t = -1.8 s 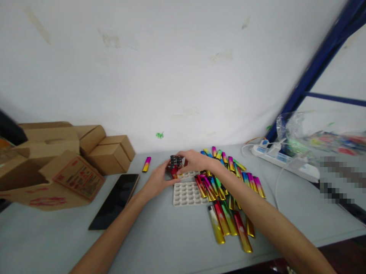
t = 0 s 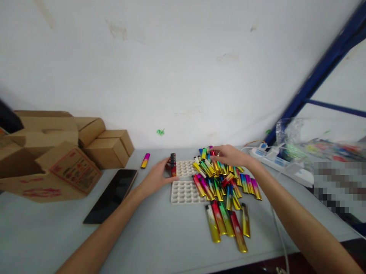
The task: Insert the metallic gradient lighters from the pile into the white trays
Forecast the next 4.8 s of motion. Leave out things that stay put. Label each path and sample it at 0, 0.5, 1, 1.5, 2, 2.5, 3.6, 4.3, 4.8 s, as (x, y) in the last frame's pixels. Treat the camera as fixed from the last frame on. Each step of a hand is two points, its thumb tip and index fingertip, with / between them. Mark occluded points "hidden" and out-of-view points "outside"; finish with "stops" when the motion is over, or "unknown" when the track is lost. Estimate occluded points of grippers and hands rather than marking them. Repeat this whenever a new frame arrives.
white slotted tray: (185, 168) (185, 168) (185, 168) (185, 168) (185, 168) (185, 168) (185, 168) (185, 168) (195, 166)
red-gold lighter: (173, 170) (173, 170) (176, 163) (207, 157) hidden hidden hidden hidden hidden
magenta-gold lighter: hidden hidden hidden (173, 168) (173, 168) (172, 167) (204, 155) hidden hidden
green-gold lighter: hidden hidden hidden hidden (173, 162) (173, 162) (173, 162) (218, 159) hidden
left hand: (178, 178)/(173, 159) (178, 177)/(174, 159) (178, 177)/(174, 162) (178, 177)/(172, 160) (177, 177)/(172, 161) (178, 178)/(174, 162) (180, 177)/(173, 169) (179, 177)/(175, 163) (178, 177)/(173, 160)
right hand: (210, 157)/(208, 155) (180, 175)/(175, 156) (173, 166)/(174, 154) (204, 160)/(204, 152) (207, 161)/(208, 154) (170, 170)/(171, 162) (199, 160)/(199, 156) (215, 154)/(214, 153) (243, 157)/(241, 156)

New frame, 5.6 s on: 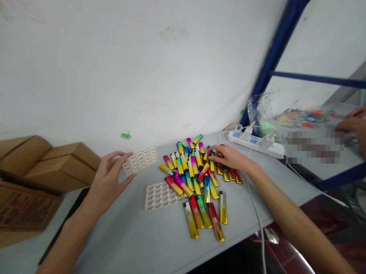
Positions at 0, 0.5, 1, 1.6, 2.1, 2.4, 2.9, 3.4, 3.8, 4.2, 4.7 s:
white slotted tray: (140, 160) (147, 169) (140, 188) (163, 193) (146, 205) (147, 205) (149, 196) (148, 195) (149, 196) (150, 194) (150, 188)
white slotted tray: (164, 195) (164, 195) (164, 195) (164, 196) (147, 206) (148, 206) hidden hidden hidden hidden hidden
green-gold lighter: (212, 160) (212, 158) (214, 158) (213, 156) (213, 157) (213, 156) (213, 155) (214, 156) (215, 154) (207, 149) (185, 156)
red-gold lighter: (174, 185) (174, 185) (174, 185) (183, 185) (173, 193) stops
left hand: (134, 169)/(131, 154) (137, 183)/(136, 166) (129, 204)/(132, 178) (160, 212)/(167, 190) (142, 221)/(147, 195) (143, 221)/(147, 198) (148, 210)/(151, 190) (148, 209)/(152, 189) (149, 208)/(153, 189) (151, 203)/(154, 186) (155, 201)/(156, 183)
right hand: (209, 157)/(207, 152) (206, 160)/(208, 151) (211, 157)/(210, 151) (209, 156)/(209, 150) (208, 157)/(208, 151) (209, 156)/(208, 150) (209, 154)/(209, 149) (210, 154)/(210, 149) (209, 153)/(209, 146) (202, 151)/(201, 151) (182, 158)/(182, 157)

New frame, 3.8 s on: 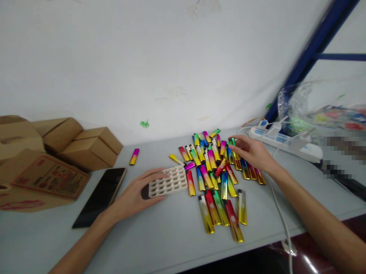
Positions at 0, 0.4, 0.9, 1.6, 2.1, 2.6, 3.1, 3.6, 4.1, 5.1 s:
white slotted tray: (168, 182) (169, 180) (173, 174) (172, 176) (173, 176) (173, 175) (173, 177) (175, 183) (176, 184) (177, 186)
green-gold lighter: (234, 148) (229, 141) (204, 146) (198, 154) (204, 152) (206, 154) (211, 153) (192, 159) (187, 164) (159, 171)
left hand: (164, 194)/(168, 177) (166, 190)/(169, 175) (169, 188)/(172, 172) (167, 190)/(170, 171) (168, 188)/(169, 170) (168, 188)/(169, 170) (168, 188)/(167, 168) (169, 195)/(171, 174) (168, 198)/(170, 172) (168, 200)/(162, 179)
right hand: (229, 147)/(228, 140) (224, 142)/(221, 144) (202, 147)/(201, 148) (196, 154)/(196, 153) (197, 151)/(198, 151) (195, 153)/(203, 161) (202, 152)/(209, 159) (190, 161)/(196, 167) (186, 164)/(190, 165) (154, 176)/(161, 173)

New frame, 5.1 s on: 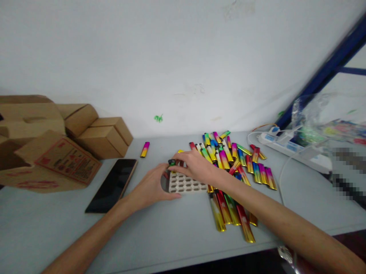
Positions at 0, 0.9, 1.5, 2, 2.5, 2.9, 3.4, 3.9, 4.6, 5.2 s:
white slotted tray: (188, 182) (182, 173) (182, 172) (183, 171) (183, 171) (183, 171) (185, 172) (184, 174) (183, 174) (186, 172)
green-gold lighter: (173, 165) (168, 158) stops
red-gold lighter: (208, 179) (208, 179) (202, 166) (212, 153) (221, 155) (217, 156) (195, 163) (170, 167) (171, 164) (169, 164)
left hand: (179, 194)/(173, 174) (176, 186)/(169, 167) (174, 185)/(167, 169) (176, 184)/(171, 167) (177, 184)/(171, 166) (177, 184)/(170, 167) (178, 185)/(173, 167) stops
right hand: (167, 170)/(173, 168) (208, 186)/(200, 174) (208, 166)/(205, 161) (210, 152)/(208, 154) (217, 145)/(222, 160) (215, 145)/(216, 163) (195, 164)/(192, 162) (169, 170)/(169, 164) (170, 168)/(170, 164) (207, 174)/(199, 169)

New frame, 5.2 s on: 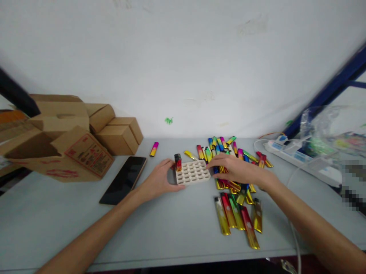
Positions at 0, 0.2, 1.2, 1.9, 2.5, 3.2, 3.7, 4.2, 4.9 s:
magenta-gold lighter: hidden hidden (224, 156) (225, 162) (186, 172) (180, 168) stops
blue-gold lighter: hidden hidden (213, 179) (213, 179) (213, 179) (213, 179) (213, 179) (212, 176) (218, 163)
right hand: (213, 176)/(206, 171) (217, 182)/(215, 171) (220, 156)/(220, 163) (215, 159)/(221, 166) (184, 174)/(183, 168) (179, 170)/(178, 168) (205, 171)/(206, 170) (213, 183)/(210, 168) (217, 172)/(223, 172)

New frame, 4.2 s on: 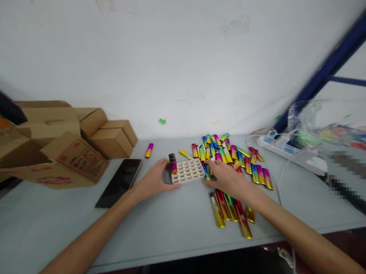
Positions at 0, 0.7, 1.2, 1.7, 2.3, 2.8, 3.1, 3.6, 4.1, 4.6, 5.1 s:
blue-gold lighter: (207, 173) (211, 160) (213, 157) (221, 161) (213, 156) (214, 157) (217, 154) (220, 159) (225, 159) (200, 164) (176, 171)
right hand: (208, 180)/(205, 165) (211, 169)/(216, 168) (210, 159)/(208, 153) (216, 153)/(212, 161) (207, 161)/(202, 156) (207, 160)/(208, 154) (210, 157)/(206, 156) (219, 151)/(216, 167) (221, 148)/(223, 164) (199, 161)/(196, 160) (177, 172)/(176, 167)

